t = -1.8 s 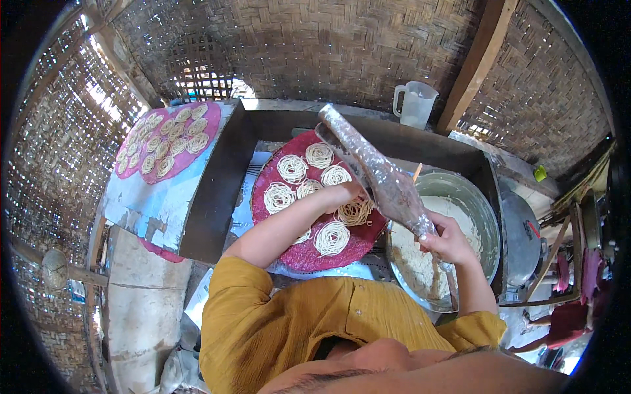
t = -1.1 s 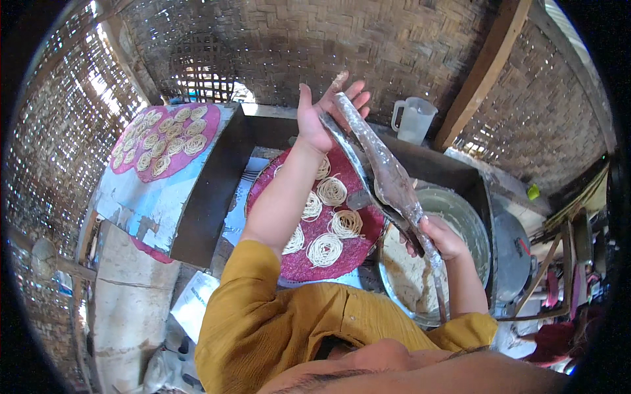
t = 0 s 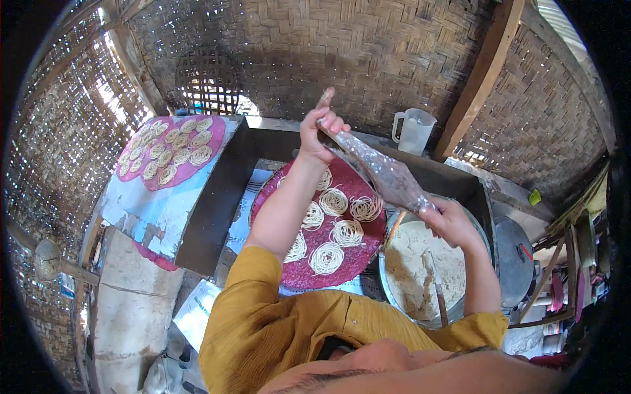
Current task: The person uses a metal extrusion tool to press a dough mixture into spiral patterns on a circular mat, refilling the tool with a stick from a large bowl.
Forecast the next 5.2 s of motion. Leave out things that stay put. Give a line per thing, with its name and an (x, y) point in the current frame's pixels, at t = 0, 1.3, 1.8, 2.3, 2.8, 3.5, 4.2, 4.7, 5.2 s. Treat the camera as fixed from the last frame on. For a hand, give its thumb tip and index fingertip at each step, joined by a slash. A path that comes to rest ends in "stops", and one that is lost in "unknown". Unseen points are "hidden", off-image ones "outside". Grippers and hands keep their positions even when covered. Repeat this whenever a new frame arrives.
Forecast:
dough press plunger with handlebar: (394, 181) (405, 180) (416, 177) (415, 184) (472, 274) (439, 244) (370, 278) (363, 271) (369, 270)
metal dough press barrel with handles: (380, 192) (385, 176) (397, 178) (397, 193) (401, 237) (307, 206) (290, 235) (322, 235) (356, 226)
wooden-handled dough spatula: (437, 286) (437, 286) (437, 286) (437, 286) (437, 286) (452, 280) (465, 276) (444, 256) (434, 260)
left hand: (324, 108)/(331, 89) (382, 173)/(391, 189) (358, 197)/(355, 172) (392, 199)/(382, 193) (379, 243)/(383, 230) (341, 216)/(353, 173) (328, 259)/(324, 215) (344, 255)/(348, 230) (371, 242)/(374, 225)
right hand: (420, 211)/(419, 205) (426, 217)/(422, 212) (432, 213)/(426, 209) (420, 193)/(413, 195) (477, 258)/(500, 213) (473, 281)/(486, 262) (471, 288)/(470, 285) (443, 263)/(445, 261) (441, 269)/(442, 267)

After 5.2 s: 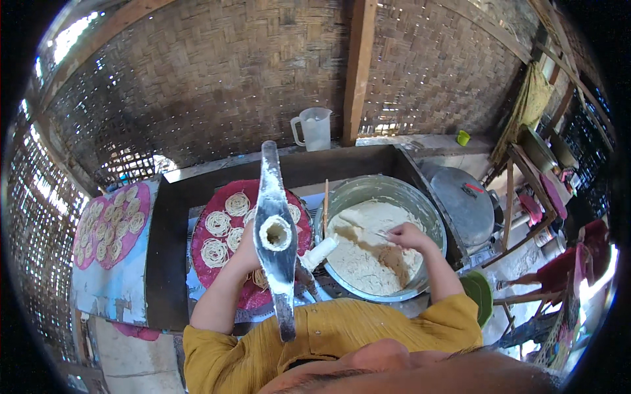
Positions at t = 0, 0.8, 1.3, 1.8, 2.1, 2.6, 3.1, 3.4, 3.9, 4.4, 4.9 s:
dough press plunger with handlebar: (305, 268) (324, 269) (322, 264) (316, 264) (315, 257) (320, 265) (313, 262) (343, 256) (325, 252) (326, 262) (329, 248)
metal dough press barrel with handles: (275, 233) (341, 215) (336, 212) (326, 208) (319, 204) (340, 219) (314, 199) (346, 198) (329, 197) (317, 194) (243, 175)
wooden-handled dough spatula: (380, 235) (409, 224) (427, 211) (413, 215) (408, 206) (403, 215) (408, 208) (361, 205) (375, 214) (377, 211) (405, 273)
left hand: (294, 242)/(292, 226) (348, 227)/(344, 207) (342, 220)/(336, 202) (334, 215)/(329, 199) (325, 209)/(322, 193) (341, 223)/(336, 206) (324, 207)/(318, 194) (346, 204)/(345, 187) (332, 200)/(333, 189) (329, 197)/(331, 186) (272, 196)/(277, 173)
right hand: (388, 240)/(390, 238) (398, 227)/(393, 219) (440, 217)/(444, 207) (424, 220)/(426, 213) (424, 212)/(432, 203) (414, 214)/(424, 208) (426, 207)/(424, 201) (374, 220)/(375, 211) (384, 223)/(390, 217) (391, 221)/(394, 215) (393, 241)/(332, 245)

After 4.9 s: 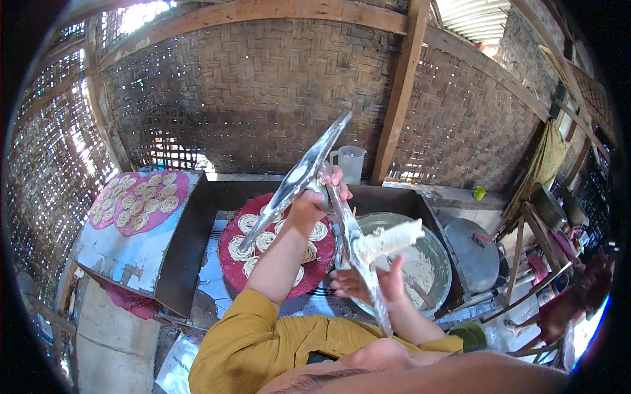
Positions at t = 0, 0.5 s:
dough press plunger with handlebar: (359, 250) (392, 235)
metal dough press barrel with handles: (302, 177) (327, 238)
left hand: (322, 199)/(329, 182) (335, 253)/(341, 232)
right hand: (409, 258)/(357, 256) (401, 246)/(387, 223)

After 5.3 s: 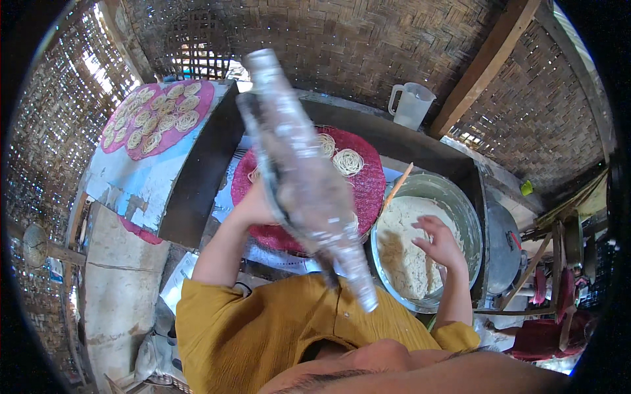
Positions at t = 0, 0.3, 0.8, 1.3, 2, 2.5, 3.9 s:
dough press plunger with handlebar: (311, 187) (417, 171) (463, 175) (455, 172) (409, 175) (408, 167) (428, 184)
metal dough press barrel with handles: (273, 192) (369, 169) (414, 172) (399, 220) (384, 187) (388, 185) (396, 180)
left hand: (306, 212)/(306, 177) (382, 183)/(378, 162) (415, 183)/(408, 165) (359, 114)/(446, 50) (335, 85)/(357, 94) (325, 67)/(351, 83) (397, 164)/(391, 171)
right hand: (417, 242)/(420, 232) (428, 236)/(432, 228) (457, 238)/(441, 199) (475, 260)/(404, 257) (441, 230)/(414, 221) (445, 242)/(420, 229) (442, 244)/(431, 218)

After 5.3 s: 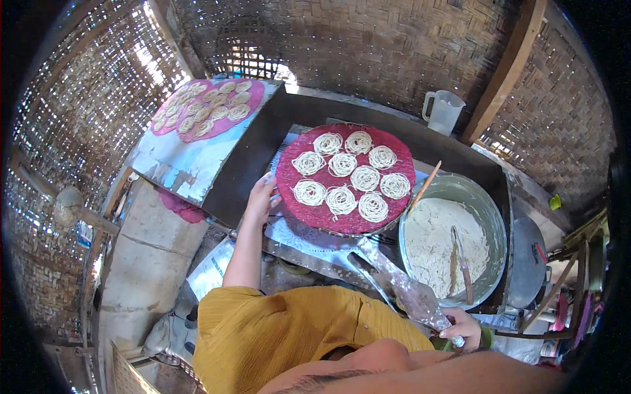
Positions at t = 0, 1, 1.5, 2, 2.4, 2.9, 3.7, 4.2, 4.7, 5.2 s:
dough press plunger with handlebar: (414, 295) (340, 262) stops
metal dough press barrel with handles: (386, 291) (363, 251) stops
round red mat with dough spirals: (345, 178) (348, 178) (354, 174) (193, 121) (173, 125) (166, 129) stops
empty round red mat: hidden hidden hidden hidden hidden hidden hidden (177, 182) (168, 183) (124, 161)
left hand: (273, 179)/(273, 174) (284, 186)/(287, 173) (293, 175)/(298, 158) (150, 141)/(153, 128) (138, 139)/(139, 138) (188, 185)/(188, 185) (191, 177)/(186, 177) (171, 173)/(162, 176) (148, 182)/(148, 177) (144, 149)/(134, 136)
right hand: (442, 337)/(431, 319) (410, 218)/(412, 222) (422, 151)/(420, 141) (249, 74)/(248, 65) (206, 88)/(204, 82) (224, 90)/(220, 84) (250, 119)/(247, 109) (297, 128)/(286, 115) (247, 166)/(243, 153) (154, 186)/(149, 133)

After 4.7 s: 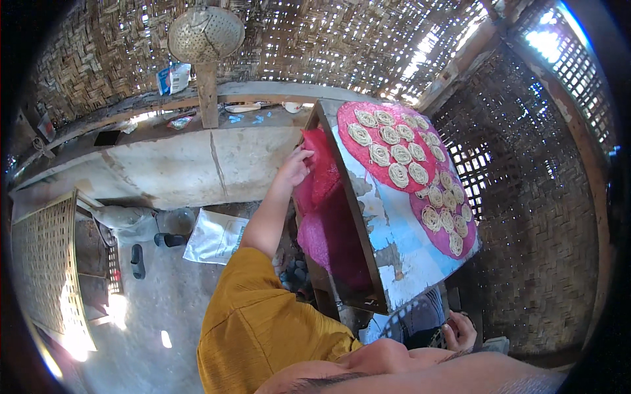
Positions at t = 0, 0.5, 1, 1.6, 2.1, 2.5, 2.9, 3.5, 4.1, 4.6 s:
dough press plunger with handlebar: (387, 393) (387, 393) (387, 393) (387, 393) (387, 393) (387, 393) (387, 393) outside outside (485, 391)
metal dough press barrel with handles: (398, 392) (398, 392) (398, 392) (398, 392) (398, 392) (398, 392) (398, 392) outside outside (471, 383)
empty round red mat: (317, 172) (387, 172) (486, 318) (443, 349) (442, 353) (440, 356) (436, 348) (439, 351) (481, 373) (481, 373)
left hand: (309, 152)/(310, 143) (442, 237)/(443, 195) (483, 322)/(505, 286) (437, 317)/(444, 294) (435, 314)/(443, 294) (449, 356)/(461, 349) (454, 354)/(464, 342) (431, 329)/(439, 300) (519, 359)/(526, 373) (509, 321)/(510, 331)
right hand: (447, 329)/(452, 315) (406, 283)/(468, 244) (501, 348)/(500, 345) (440, 382)/(449, 381) (439, 389)/(443, 384) outside outside outside outside outside

